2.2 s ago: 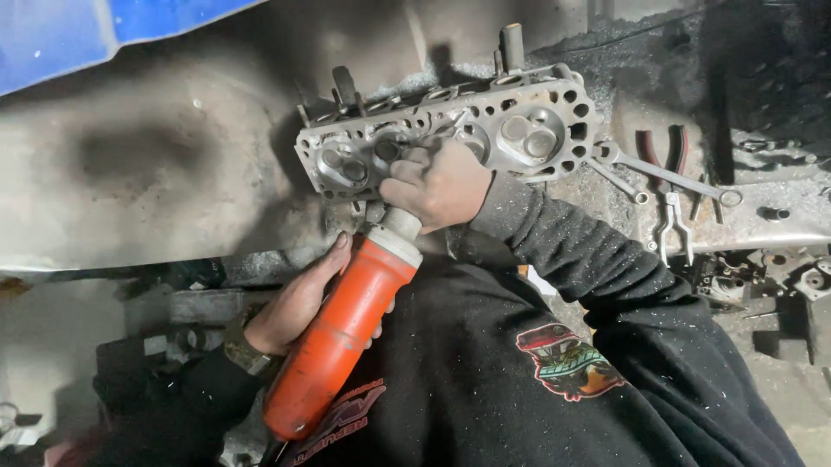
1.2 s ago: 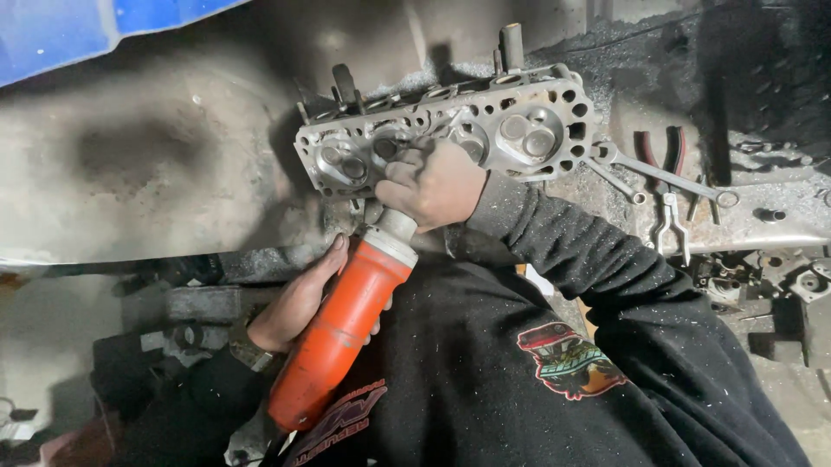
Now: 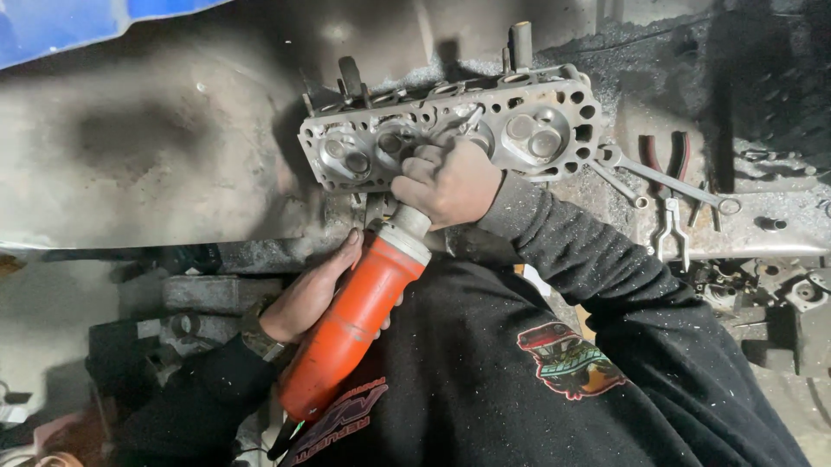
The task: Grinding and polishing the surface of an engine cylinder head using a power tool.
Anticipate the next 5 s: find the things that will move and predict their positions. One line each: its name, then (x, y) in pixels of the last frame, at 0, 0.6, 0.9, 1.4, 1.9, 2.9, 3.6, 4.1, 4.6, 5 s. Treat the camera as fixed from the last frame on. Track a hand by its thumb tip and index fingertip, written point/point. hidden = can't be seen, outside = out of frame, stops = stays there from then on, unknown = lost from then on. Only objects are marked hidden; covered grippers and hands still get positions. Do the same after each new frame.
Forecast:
orange electric die grinder: (375, 283) (391, 281) (400, 278) (418, 265) (417, 266) (418, 264) (422, 268) (436, 273) (447, 265) (427, 268)
left hand: (350, 236)/(393, 284) (362, 243)/(389, 275) (375, 236)/(405, 272) (394, 223)/(427, 247) (399, 214)/(431, 254) (405, 212)/(436, 263) (404, 217)/(436, 267) (418, 242)/(447, 257) (425, 216)/(463, 256) (412, 216)/(450, 260)
right hand: (417, 216)/(414, 192) (432, 206)/(428, 193) (447, 203)/(444, 187) (464, 191)/(460, 176) (472, 194)/(476, 173) (470, 199)/(482, 173) (476, 199)/(483, 177) (484, 201)/(488, 183) (483, 201)/(489, 176) (472, 202)/(484, 177)

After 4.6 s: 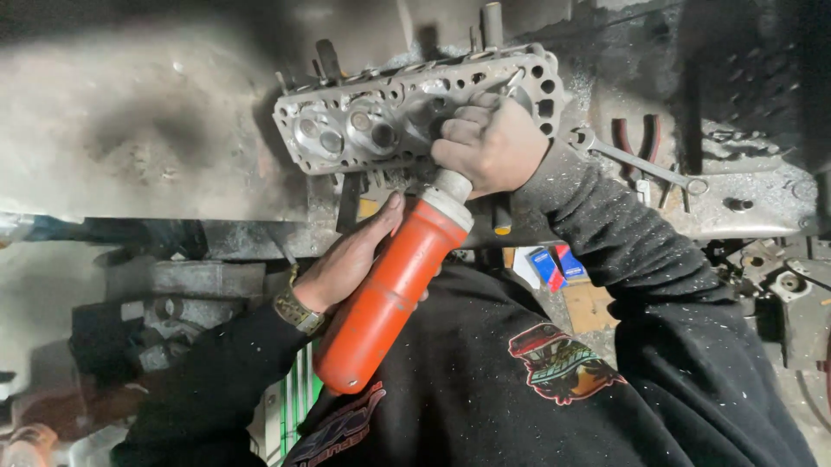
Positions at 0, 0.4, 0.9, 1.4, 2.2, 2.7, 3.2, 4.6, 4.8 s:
orange electric die grinder: (414, 249) (394, 252) (389, 254) (385, 257) (383, 259) (399, 264) (385, 260) (363, 260) (365, 259)
left hand: (389, 199)/(431, 239) (375, 199)/(417, 243) (373, 200)/(411, 247) (366, 201)/(409, 253) (373, 191)/(403, 259) (382, 209)/(411, 258) (374, 188)/(408, 251) (352, 196)/(388, 258) (348, 204)/(387, 235)
right hand: (451, 183)/(454, 156) (440, 184)/(449, 157) (440, 184)/(450, 160) (437, 181)/(445, 159) (439, 181)/(447, 157) (456, 192)/(460, 168) (437, 188)/(446, 157) (422, 191)/(438, 162) (421, 193)/(436, 160)

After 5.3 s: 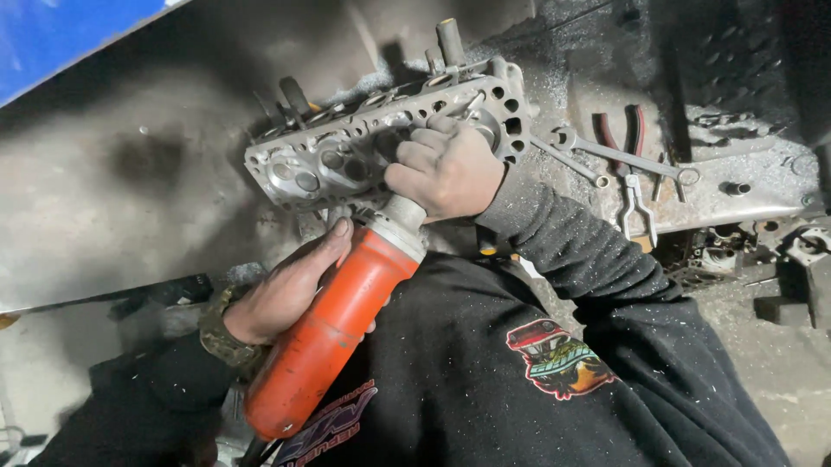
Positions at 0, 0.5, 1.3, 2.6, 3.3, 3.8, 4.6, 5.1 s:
orange electric die grinder: (358, 280) (369, 285) (424, 270) (326, 394) (310, 414) (299, 404) (271, 418) (280, 403)
left hand: (335, 227)/(377, 271) (346, 238)/(389, 281) (393, 227)/(437, 270) (303, 386)/(350, 385) (284, 407)/(323, 393) (275, 390)/(317, 385) (244, 384)/(291, 387) (255, 378)/(298, 386)
right hand: (409, 201)/(408, 179) (412, 207)/(414, 188) (451, 211)/(443, 187) (323, 337)/(306, 334) (307, 346)/(273, 343) (292, 342)/(278, 330) (290, 341)/(262, 324) (294, 342)/(276, 321)

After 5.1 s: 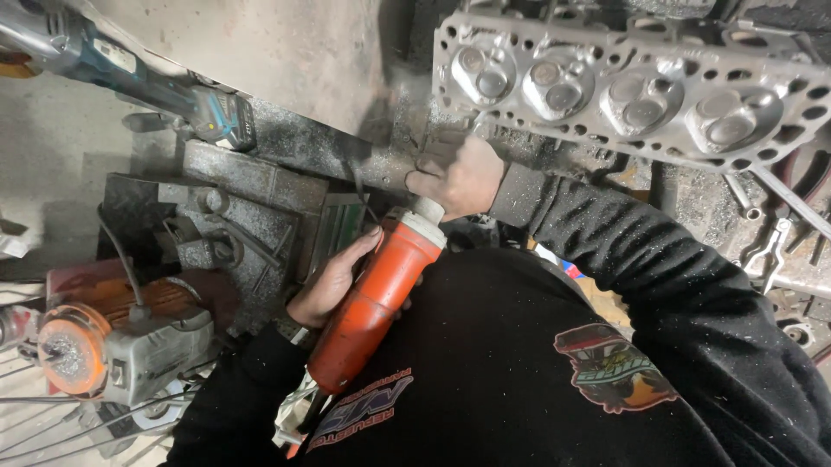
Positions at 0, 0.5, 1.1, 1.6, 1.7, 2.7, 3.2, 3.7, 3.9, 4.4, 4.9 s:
orange electric die grinder: (396, 266) (397, 260) (384, 241) (383, 273) (368, 270) (397, 306) (381, 304) (385, 299) stops
left hand: (374, 232)/(411, 256) (377, 229)/(420, 255) (370, 234)/(403, 241) (313, 246)/(354, 236) (299, 250)/(335, 231) (362, 295)/(397, 308) (350, 275)/(394, 298) (363, 260)/(412, 288) (360, 255)/(406, 287) (363, 249)/(414, 285) (363, 249)/(416, 287)
right hand: (428, 212)/(427, 183) (432, 210)/(425, 187) (429, 198)/(418, 164) (420, 175)/(428, 148) (407, 190)/(413, 175) (464, 234)/(450, 222) (416, 237)/(410, 225) (426, 233)/(417, 213) (429, 237)/(411, 209) (420, 238)/(418, 210) (424, 240)/(418, 207)

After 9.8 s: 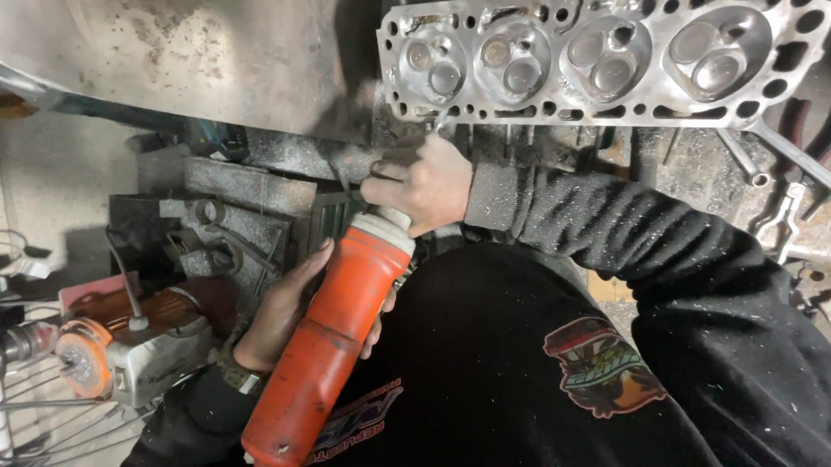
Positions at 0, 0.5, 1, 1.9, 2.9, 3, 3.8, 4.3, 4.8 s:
orange electric die grinder: (351, 288) (355, 288) (355, 288) (359, 286) (360, 289) (365, 287) (396, 293) (391, 263) (407, 253)
left hand: (323, 243)/(385, 273) (329, 240)/(389, 273) (327, 241)/(386, 276) (331, 245)/(391, 275) (331, 247)/(393, 276) (333, 245)/(395, 273) (385, 293)/(401, 260) (369, 249)/(405, 252) (379, 247)/(393, 216)
right hand: (395, 229)/(379, 196) (392, 224)/(388, 192) (393, 225)/(380, 192) (392, 228)/(376, 194) (403, 223)/(377, 195) (412, 224)/(381, 193) (413, 233)/(404, 222) (397, 207)/(373, 200) (393, 178)/(379, 184)

